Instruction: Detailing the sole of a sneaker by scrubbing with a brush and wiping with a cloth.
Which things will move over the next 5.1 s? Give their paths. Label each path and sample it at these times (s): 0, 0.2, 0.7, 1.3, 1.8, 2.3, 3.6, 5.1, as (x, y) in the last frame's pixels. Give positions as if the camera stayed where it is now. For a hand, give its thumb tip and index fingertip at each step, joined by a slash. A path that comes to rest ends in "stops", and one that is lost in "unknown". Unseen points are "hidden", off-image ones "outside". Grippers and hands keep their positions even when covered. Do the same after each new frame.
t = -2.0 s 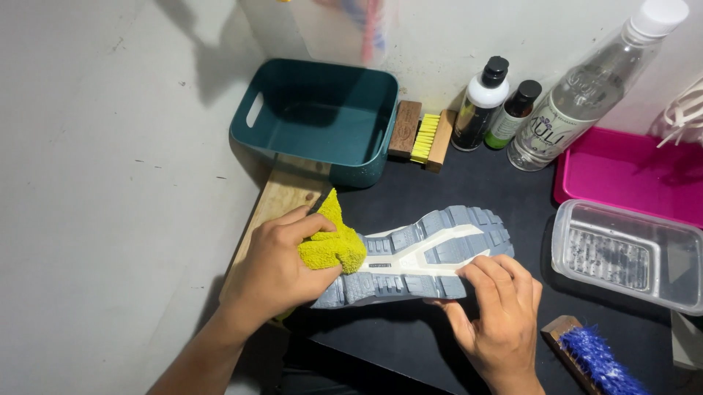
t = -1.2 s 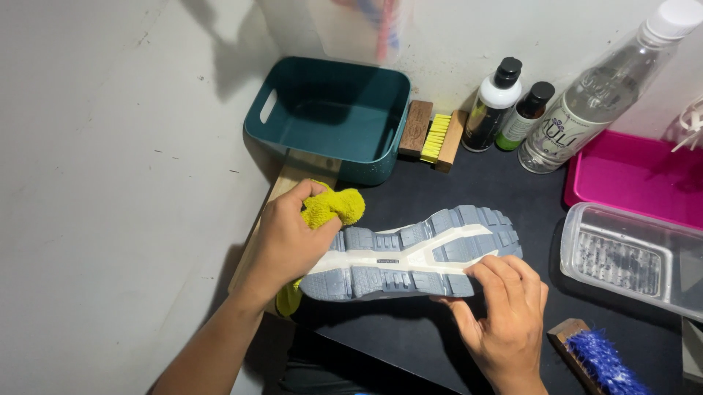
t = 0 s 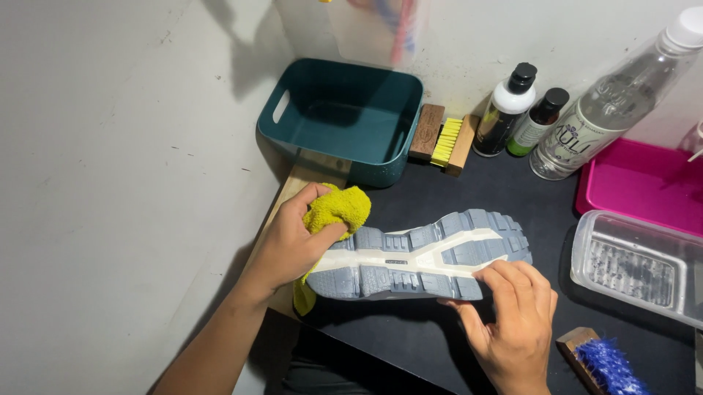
yellow microfiber cloth: (336, 213) (346, 226) (316, 213) (345, 287) (347, 294) (349, 265) (324, 251) (366, 259)
left hand: (349, 231)/(342, 204) (353, 254)/(350, 218) (328, 245)/(316, 215) (344, 338)/(346, 275) (359, 317)/(352, 292) (335, 315)/(349, 253) (324, 292)/(314, 244) (369, 278)/(364, 254)

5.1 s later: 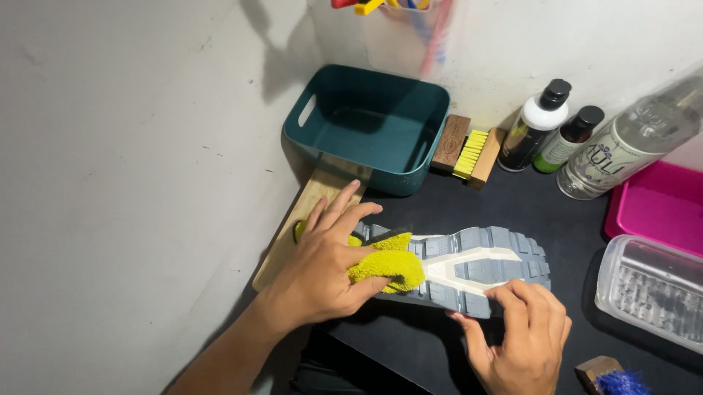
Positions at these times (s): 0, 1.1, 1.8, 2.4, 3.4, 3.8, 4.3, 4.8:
white sneaker with gray sole: (437, 269) (432, 268) (428, 270) (418, 272) (405, 257) (400, 256) (407, 279) (408, 282)
yellow microfiber cloth: (383, 264) (349, 263) (352, 260) (328, 270) (316, 238) (310, 234) (332, 266) (363, 290)
left hand: (385, 284)/(381, 259) (345, 272)/(334, 261) (341, 284)/(355, 256) (325, 303)/(324, 253) (307, 229)/(321, 218) (300, 234)/(314, 215) (334, 291)/(333, 251) (382, 315)/(379, 312)
right hand: (459, 307)/(492, 293) (457, 309)/(491, 295) (453, 309)/(486, 294) (443, 310)/(473, 295) (451, 316)/(481, 237) (434, 307)/(471, 214) (432, 322)/(469, 248) (437, 317)/(471, 250)

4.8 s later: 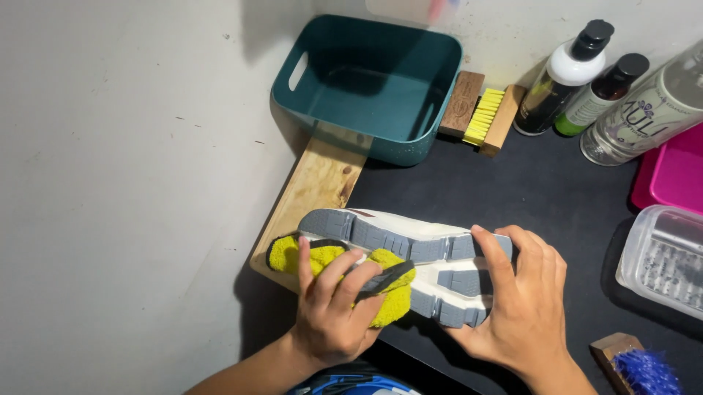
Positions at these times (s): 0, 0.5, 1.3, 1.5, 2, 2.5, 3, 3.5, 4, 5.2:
white sneaker with gray sole: (408, 267) (409, 262) (413, 253) (411, 255) (408, 260) (409, 260) (409, 260) (407, 262) (404, 268) (402, 262)
yellow microfiber cloth: (358, 279) (341, 306) (359, 324) (309, 310) (337, 274) (328, 308) (338, 277) (342, 283) (334, 294) (333, 296)
left hand: (378, 306)/(376, 301) (380, 350)/(356, 339) (378, 348)/(370, 307) (323, 339)/(300, 298) (352, 295)/(341, 269) (336, 331)/(324, 305) (336, 274)/(329, 248) (346, 269)/(320, 271) (336, 279)/(310, 279) (333, 272)/(302, 281)
right hand: (439, 303)/(478, 232) (439, 305)/(482, 230) (439, 303)/(487, 226) (439, 302)/(486, 227) (437, 305)/(480, 229) (435, 309)/(484, 231) (436, 311)/(484, 233) (435, 309)/(486, 232) (431, 317)/(483, 244) (428, 310)/(473, 237)

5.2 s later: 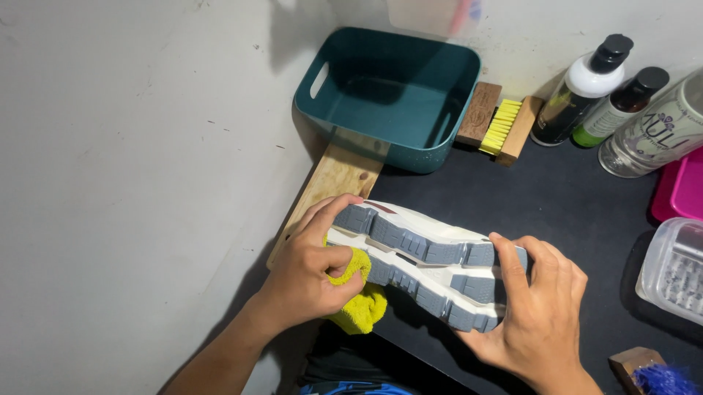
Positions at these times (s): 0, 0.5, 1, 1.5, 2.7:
white sneaker with gray sole: (423, 263) (423, 264) (425, 262) (429, 253) (433, 251)
yellow microfiber cloth: (356, 293) (345, 291) (360, 293) (363, 294) (385, 293)
left hand: (356, 270)/(327, 277) (340, 249)/(306, 267) (361, 248)/(328, 267) (357, 281)/(329, 297) (413, 298)/(378, 315)
right hand: (448, 312)/(496, 241) (448, 315)/(498, 241) (449, 314)/(499, 240) (450, 311)/(504, 228) (451, 309)/(508, 229)

